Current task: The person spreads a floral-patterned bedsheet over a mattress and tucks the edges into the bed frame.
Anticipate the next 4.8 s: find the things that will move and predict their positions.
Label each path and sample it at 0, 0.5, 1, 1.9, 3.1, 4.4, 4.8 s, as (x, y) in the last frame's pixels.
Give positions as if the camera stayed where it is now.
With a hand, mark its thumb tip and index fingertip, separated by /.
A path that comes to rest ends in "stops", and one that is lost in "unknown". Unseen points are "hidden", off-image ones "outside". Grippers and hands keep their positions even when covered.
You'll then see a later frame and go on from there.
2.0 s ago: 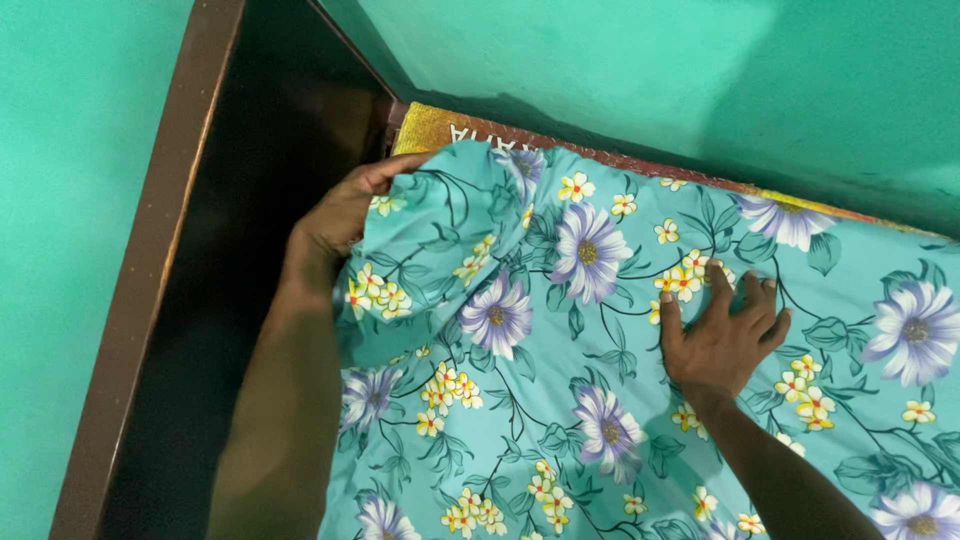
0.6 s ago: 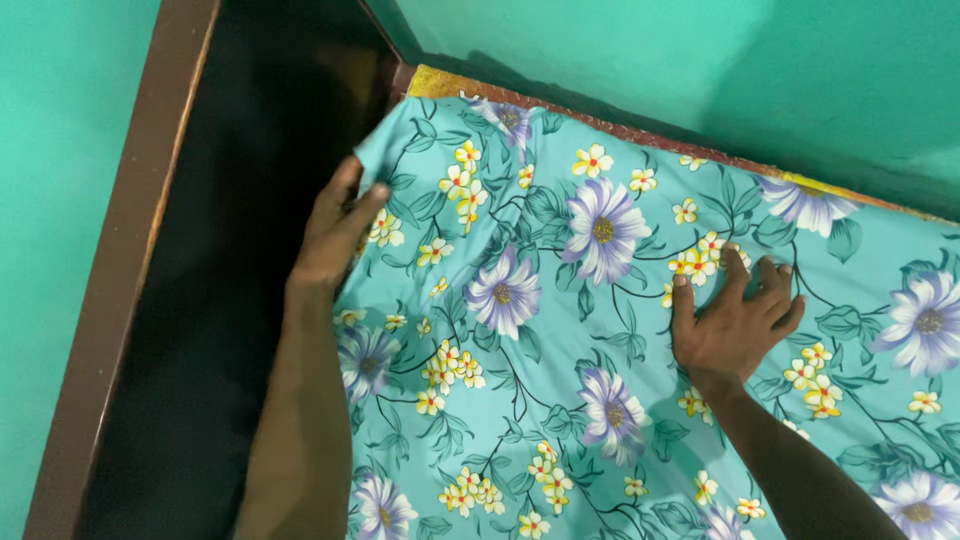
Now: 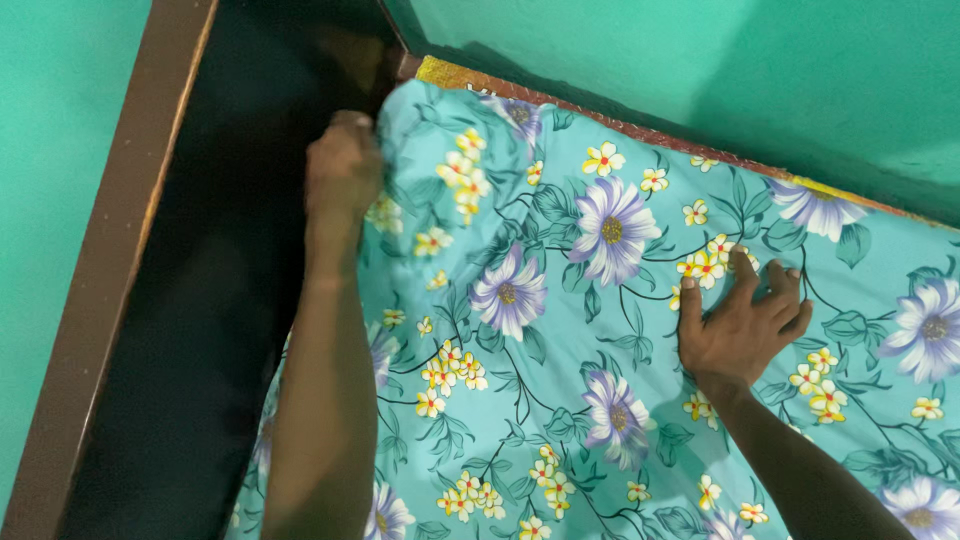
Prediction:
turquoise floral bedsheet: (585, 342) (575, 340) (579, 336) (585, 335) (557, 307) (540, 285) (533, 297)
left hand: (360, 119)/(364, 123) (454, 176)/(413, 124) (441, 167)/(423, 107) (492, 73)/(458, 74) (433, 199)/(393, 150) (470, 175)/(408, 124) (399, 240)/(345, 215)

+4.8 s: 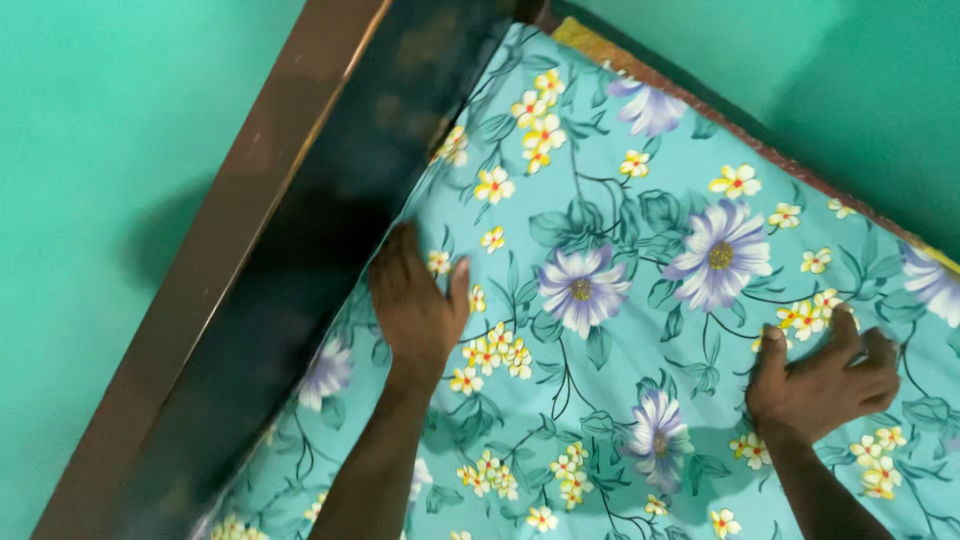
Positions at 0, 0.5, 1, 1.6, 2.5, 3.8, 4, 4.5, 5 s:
turquoise floral bedsheet: (600, 345) (584, 359) (584, 369) (595, 375) (598, 401) (548, 517) outside outside outside
left hand: (462, 260)/(407, 226) (478, 201)/(423, 219) (485, 208)/(430, 199) (539, 165)/(463, 117) (521, 367)/(486, 319) (362, 378)/(365, 361) (369, 400)/(360, 381) (319, 437)/(314, 451) (313, 450)/(308, 451)
right hand: (770, 336)/(835, 325) (785, 337)/(851, 322) (787, 337)/(846, 315) (776, 342)/(840, 326) (772, 334)/(847, 314) (615, 428)/(629, 362) (510, 527)/(502, 450) outside/(403, 534) (406, 473)/(382, 428)

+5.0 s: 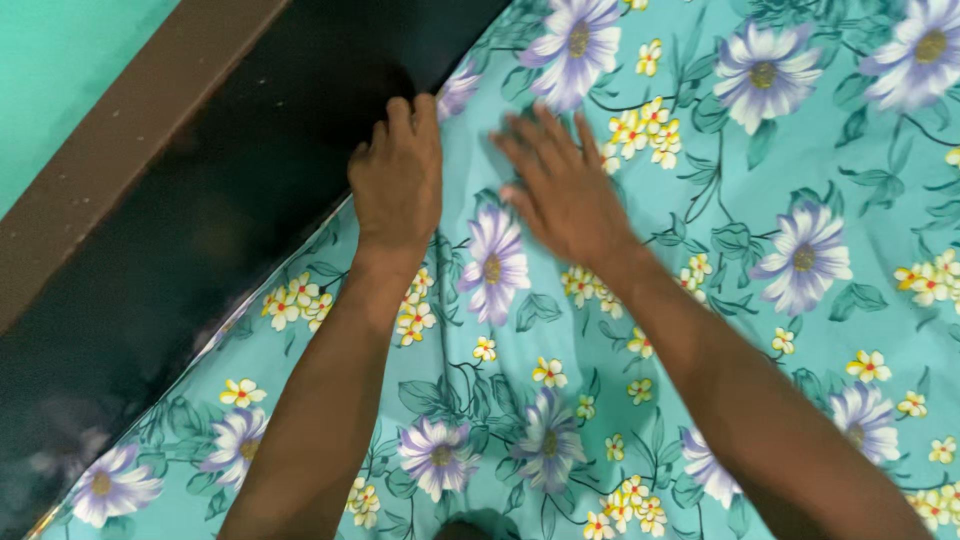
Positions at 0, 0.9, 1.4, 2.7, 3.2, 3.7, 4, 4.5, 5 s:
turquoise floral bedsheet: (578, 315) (541, 297) (544, 290) (559, 303) (566, 297) (598, 296) (600, 290) (599, 295) (588, 286)
left hand: (422, 130)/(421, 121) (388, 168)/(381, 185) (409, 149)/(402, 126) (572, 24)/(555, 26) (568, 12)/(545, 20) (614, 63)/(610, 19) (593, 152)/(570, 86) (508, 114)/(451, 84) (541, 100)/(453, 68)
right hand: (502, 191)/(495, 133) (484, 130)/(506, 65) (480, 118)/(497, 77) (495, 143)/(529, 91) (527, 150)/(547, 105) (617, 177)/(629, 103) (608, 188)/(625, 99) (609, 193)/(624, 102) (610, 183)/(628, 105)

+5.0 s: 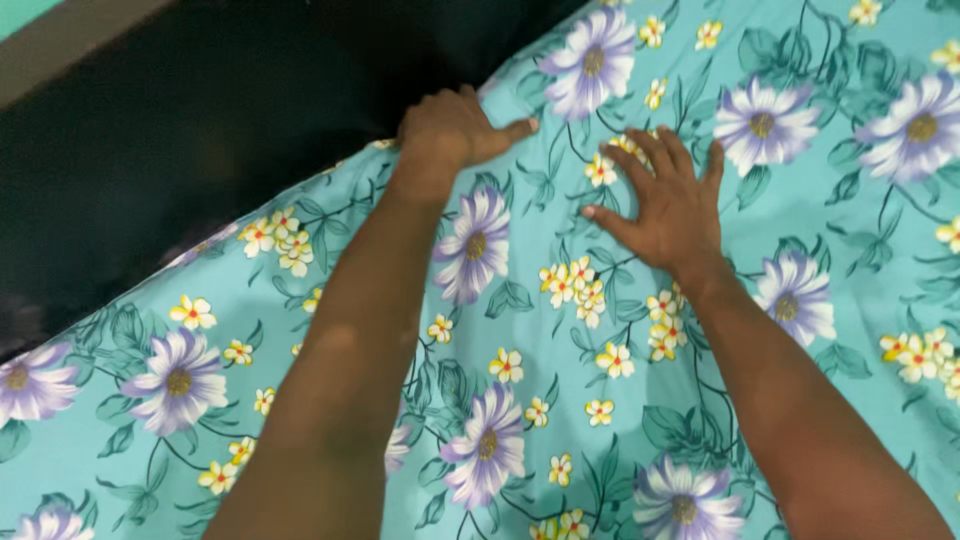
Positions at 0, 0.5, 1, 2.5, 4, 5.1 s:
turquoise floral bedsheet: (555, 315) (543, 320) (500, 320) (464, 325) (503, 277) (587, 273)
left hand: (533, 132)/(463, 97) (500, 170)/(453, 101) (234, 254)/(225, 249) (258, 261)/(243, 256) (455, 156)/(412, 134) (616, 70)/outside
right hand: (584, 213)/(608, 148) (585, 210)/(607, 149) (592, 204)/(610, 144) (601, 189)/(622, 129) (624, 173)/(643, 114) (608, 175)/(633, 114)

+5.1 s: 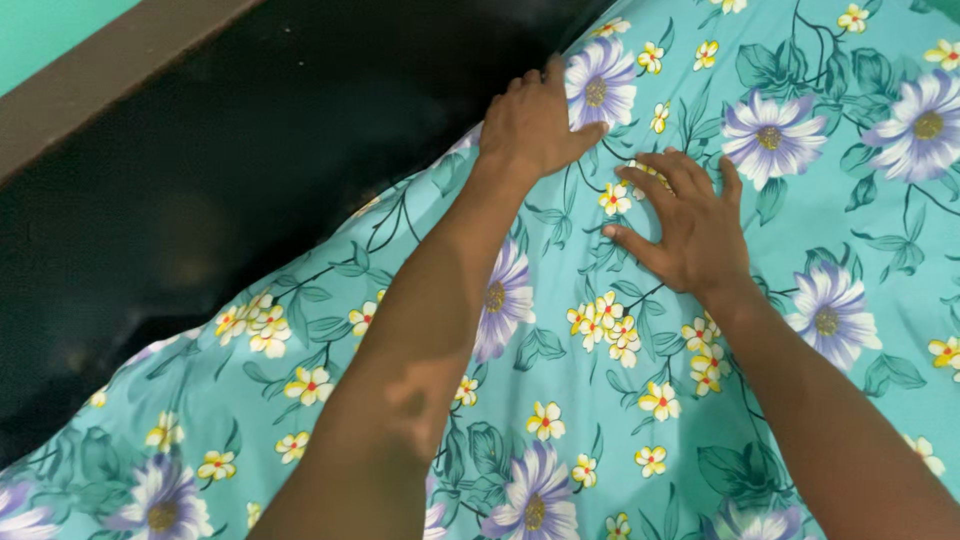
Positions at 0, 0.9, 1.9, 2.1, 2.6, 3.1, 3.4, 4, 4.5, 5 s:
turquoise floral bedsheet: (585, 330) (546, 323) (494, 379) (478, 379) (483, 387) (489, 361) (501, 362) (477, 388) (479, 400) (559, 400)
left hand: (597, 129)/(551, 58) (405, 324)/(396, 265) (419, 321)/(393, 257) (418, 324)/(391, 259) (413, 324)/(386, 257) (412, 318)/(385, 252) (411, 319)/(386, 251) (397, 316)/(383, 254) (412, 328)/(393, 272) (533, 327)/(492, 273)
right hand: (604, 233)/(622, 172) (612, 226)/(625, 160) (478, 180)/(571, 129) (472, 178)/(566, 126) (471, 169)/(564, 118) (526, 100)/(607, 62) (524, 97)/(605, 52) (540, 263)/(563, 193) (586, 253)/(588, 196) (585, 255)/(588, 200)

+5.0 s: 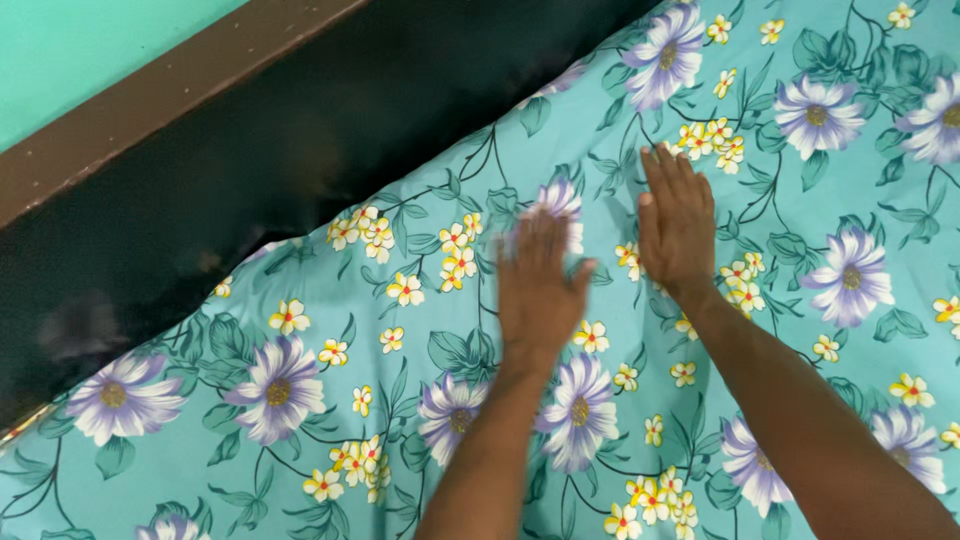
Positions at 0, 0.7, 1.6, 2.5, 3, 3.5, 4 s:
turquoise floral bedsheet: (607, 322) (643, 313) (668, 304) (704, 300) (713, 294) (693, 328) (543, 325)
left hand: (589, 260)/(556, 211) (592, 277)/(566, 228) (616, 270)/(569, 227) (611, 266)/(574, 234) (614, 266)/(579, 232) (615, 263)/(582, 228) (596, 266)/(558, 220)
right hand: (643, 196)/(648, 150) (632, 200)/(632, 153) (706, 211)/(711, 159) (929, 240)/outside outside (571, 199)/(608, 132) (576, 204)/(579, 138)

